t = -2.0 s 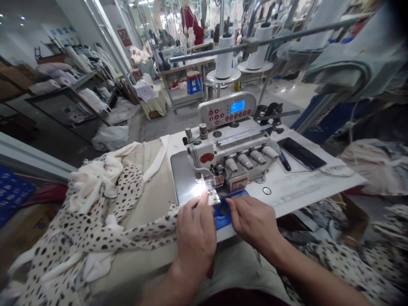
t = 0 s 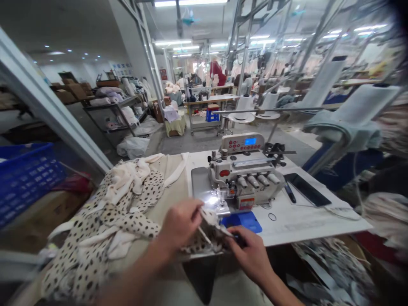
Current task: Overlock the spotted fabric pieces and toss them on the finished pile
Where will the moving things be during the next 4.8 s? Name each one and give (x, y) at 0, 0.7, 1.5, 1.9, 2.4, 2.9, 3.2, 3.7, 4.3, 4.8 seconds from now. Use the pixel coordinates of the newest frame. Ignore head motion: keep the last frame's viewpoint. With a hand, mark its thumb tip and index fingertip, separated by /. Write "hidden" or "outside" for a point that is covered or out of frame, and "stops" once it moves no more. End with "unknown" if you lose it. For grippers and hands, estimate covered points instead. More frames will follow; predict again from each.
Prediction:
spotted cream fabric strip: (191, 241) (165, 241) (165, 241) (163, 242) (138, 246) (138, 246) (138, 246) (138, 246) (174, 236) (145, 239)
spotted cream fabric strip: hidden hidden (124, 186) (116, 176) (184, 198) (220, 209) (216, 231) (244, 229) (240, 235) (248, 227)
small black thread snips: (235, 238) (211, 232) (208, 244) (207, 242) (206, 223) (278, 212) (274, 219) (235, 246) (255, 218) (209, 248)
left hand: (197, 210)/(204, 207) (120, 244)/(132, 238) (125, 198)/(122, 196) (102, 145)/(103, 143) (181, 214)/(164, 170) (176, 207)/(166, 186) (184, 224)/(180, 206) (191, 243)/(194, 221) (209, 258)/(219, 246) (191, 226)/(191, 224)
right hand: (229, 236)/(227, 235) (208, 249)/(199, 244) (212, 246)/(204, 239) (212, 245)/(201, 237) (192, 224)/(194, 201) (277, 211)/(267, 205) (278, 222)/(269, 213) (228, 247)/(217, 233) (243, 224)/(246, 224) (204, 255)/(202, 258)

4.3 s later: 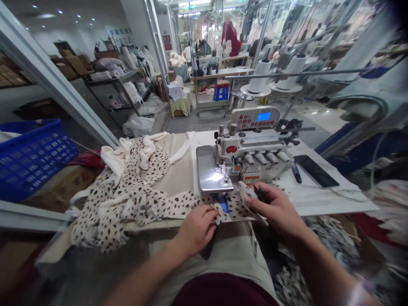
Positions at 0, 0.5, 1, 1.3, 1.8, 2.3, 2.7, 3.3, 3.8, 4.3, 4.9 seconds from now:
spotted cream fabric strip: (178, 205) (152, 205) (147, 203) (149, 203) (168, 209) (163, 205) (155, 199) (180, 208) (182, 208) (165, 194) (173, 192)
spotted cream fabric strip: (241, 207) (250, 200) (246, 200) (246, 200) (243, 198) (237, 201) (249, 201) (253, 201) (256, 201) stops
small black thread snips: (258, 193) (210, 216) (207, 201) (207, 202) (224, 216) (223, 214) (219, 196) (225, 199) (223, 196) (226, 196) (232, 195)
left hand: (210, 225)/(220, 216) (194, 197)/(195, 197) (193, 200)/(195, 205) (192, 202)/(193, 211) (163, 191)/(163, 193) (164, 180)/(161, 179) (202, 187)/(200, 178) (210, 192)/(202, 186) (210, 190)/(208, 189) (212, 187)/(207, 187) (223, 182)/(220, 179)
right hand: (246, 198)/(248, 198) (206, 221)/(204, 223) (197, 202)/(200, 204) (198, 201)/(202, 205) (219, 211)/(217, 198) (211, 210)/(210, 201) (207, 191)/(209, 191) (214, 197)/(214, 195) (209, 195)/(213, 199) (212, 194)/(217, 199) (223, 189)/(222, 201)

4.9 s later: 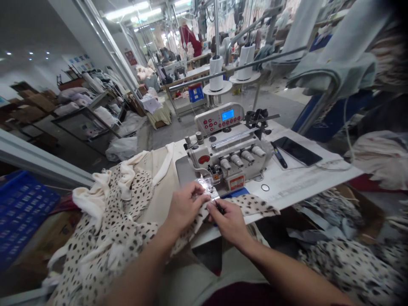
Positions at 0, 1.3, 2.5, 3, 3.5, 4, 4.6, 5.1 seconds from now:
spotted cream fabric strip: (148, 233) (173, 238) (172, 238) (174, 237) (173, 238) (167, 236) (146, 234) (145, 244)
spotted cream fabric strip: (245, 205) (222, 208) (220, 206) (219, 207) (219, 206) (234, 200) (230, 208) (241, 210)
small black thread snips: (219, 207) (221, 197) (221, 196) (218, 192) (221, 193) (229, 209) (236, 224) (212, 219)
left hand: (207, 196)/(203, 194) (212, 209)/(216, 203) (214, 210)/(217, 203) (214, 210)/(216, 199) (216, 208)/(212, 195) (214, 208)/(211, 197) (195, 187)/(195, 180) (194, 213)/(186, 201)
right hand: (208, 204)/(211, 217) (226, 195)/(233, 203) (226, 197)/(230, 203) (224, 193)/(226, 200) (225, 190)/(230, 199) (235, 210)/(238, 220) (227, 224)/(226, 226) (204, 216)/(195, 209)

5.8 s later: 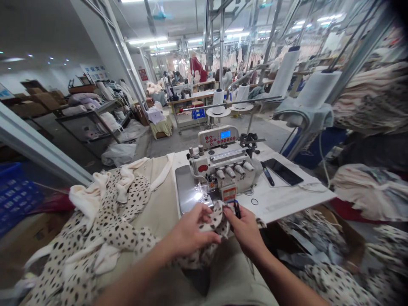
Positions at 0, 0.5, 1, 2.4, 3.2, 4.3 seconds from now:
spotted cream fabric strip: (143, 242) (155, 252) (153, 252) (136, 241) (140, 243) (145, 245)
spotted cream fabric strip: (217, 221) (179, 208) (198, 216) (205, 227) (205, 206) (199, 200)
small black thread snips: (237, 208) (234, 224) (242, 260) (215, 220) (221, 215) (222, 214)
left hand: (217, 236)/(211, 216) (162, 177)/(162, 169) (189, 179)/(188, 173) (201, 223)/(211, 214) (208, 220)/(210, 211) (211, 221)/(214, 212)
right hand: (224, 208)/(223, 212) (222, 225)/(219, 228) (230, 263)/(231, 263) (204, 222)/(205, 226) (211, 214)/(208, 220) (212, 213)/(208, 218)

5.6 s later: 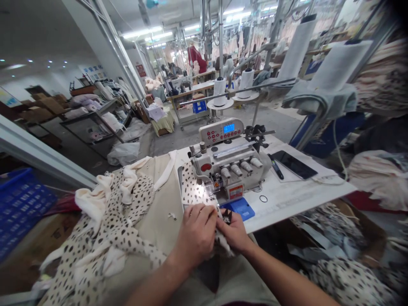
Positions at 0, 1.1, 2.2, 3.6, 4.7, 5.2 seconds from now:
spotted cream fabric strip: (148, 250) (142, 243) (142, 243) (143, 243) (158, 246) (152, 238)
spotted cream fabric strip: (199, 194) (199, 191) (197, 189) (194, 187) stops
small black thread snips: (227, 217) (225, 217) (223, 218) (224, 218) (222, 225) (226, 221)
left hand: (213, 223)/(219, 212) (207, 210)/(212, 202) (210, 216)/(215, 212) (207, 206)/(208, 202) (209, 240)/(217, 235) (207, 210)/(212, 204)
right hand: (214, 218)/(212, 218) (211, 220)/(210, 220) (208, 219)/(211, 225) (208, 221)/(210, 222) (212, 226)/(219, 233) (216, 223)/(218, 230)

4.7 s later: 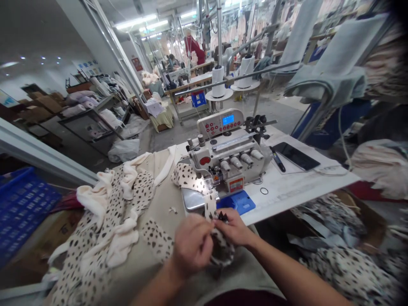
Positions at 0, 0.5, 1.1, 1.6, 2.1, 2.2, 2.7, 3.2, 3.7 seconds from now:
spotted cream fabric strip: (159, 240) (153, 232) (152, 230) (160, 240) (157, 238) (156, 239) (158, 240) (172, 251) (231, 242)
spotted cream fabric strip: (194, 181) (192, 179) (190, 176) (195, 181) (201, 192) (200, 193) (199, 193) (198, 192) (197, 188)
small black thread snips: (222, 218) (226, 213) (228, 209) stops
left hand: (210, 233)/(217, 228) (207, 204)/(211, 197) (204, 197)/(208, 189) (205, 229)/(200, 218) (198, 219)/(193, 218) (196, 217)/(191, 218) (193, 213)/(185, 214) (218, 269)/(222, 262) (212, 223)/(216, 213)
right hand: (213, 219)/(219, 226) (216, 216)/(218, 222) (217, 211)/(212, 212) (216, 211)/(212, 213) (216, 217)/(214, 216) (215, 216)/(213, 216) (215, 215)/(215, 215) (214, 213)/(215, 213) (218, 211)/(215, 213)

